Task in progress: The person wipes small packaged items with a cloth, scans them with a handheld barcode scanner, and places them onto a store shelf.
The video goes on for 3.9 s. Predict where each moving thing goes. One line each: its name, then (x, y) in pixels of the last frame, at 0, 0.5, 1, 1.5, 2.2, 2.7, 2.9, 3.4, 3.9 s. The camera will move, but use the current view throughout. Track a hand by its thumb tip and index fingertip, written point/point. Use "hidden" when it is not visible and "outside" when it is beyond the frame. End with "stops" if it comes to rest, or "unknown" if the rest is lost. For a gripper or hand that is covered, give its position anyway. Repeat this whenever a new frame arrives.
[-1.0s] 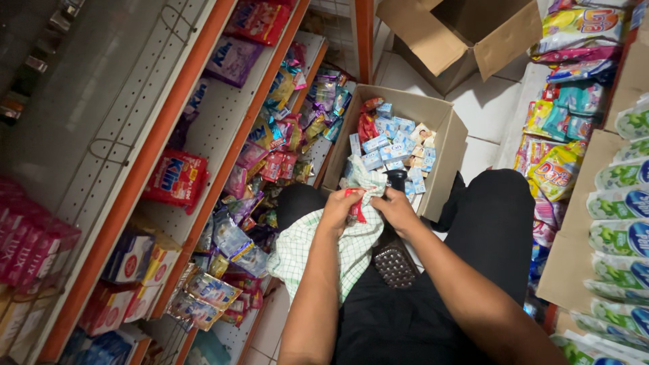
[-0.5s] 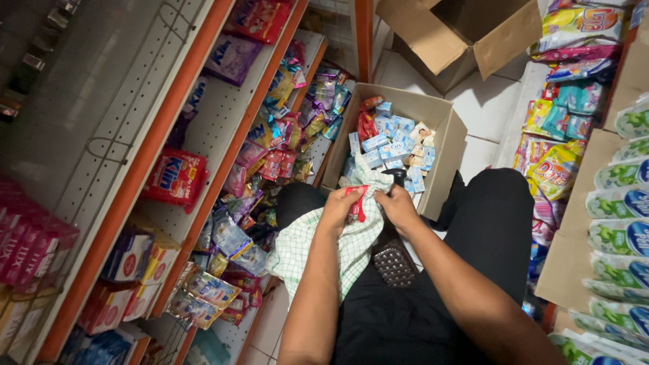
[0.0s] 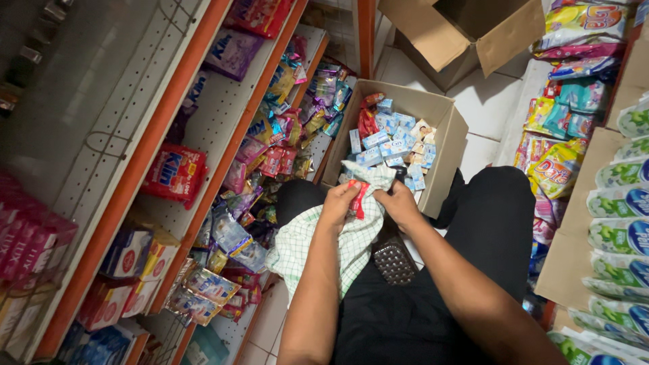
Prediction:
small red packet: (358, 198) (357, 201) (359, 201) (355, 211) (352, 194) (348, 182) (352, 179) (340, 176) (350, 177)
left hand: (358, 185)/(364, 188) (359, 184)/(367, 188) (355, 181)/(374, 182) (361, 190)/(372, 193) (346, 179)/(359, 173) (334, 174)/(350, 168) (341, 177)/(345, 175) (342, 175)/(355, 172) (341, 175)/(359, 173)
right hand: (374, 192)/(372, 183) (376, 190)/(374, 187) (375, 190)/(375, 189) (370, 196)/(368, 191) (361, 198)/(364, 194) (359, 199)/(361, 194) (367, 191)/(370, 188) (347, 211)/(349, 188) (356, 198)/(362, 193)

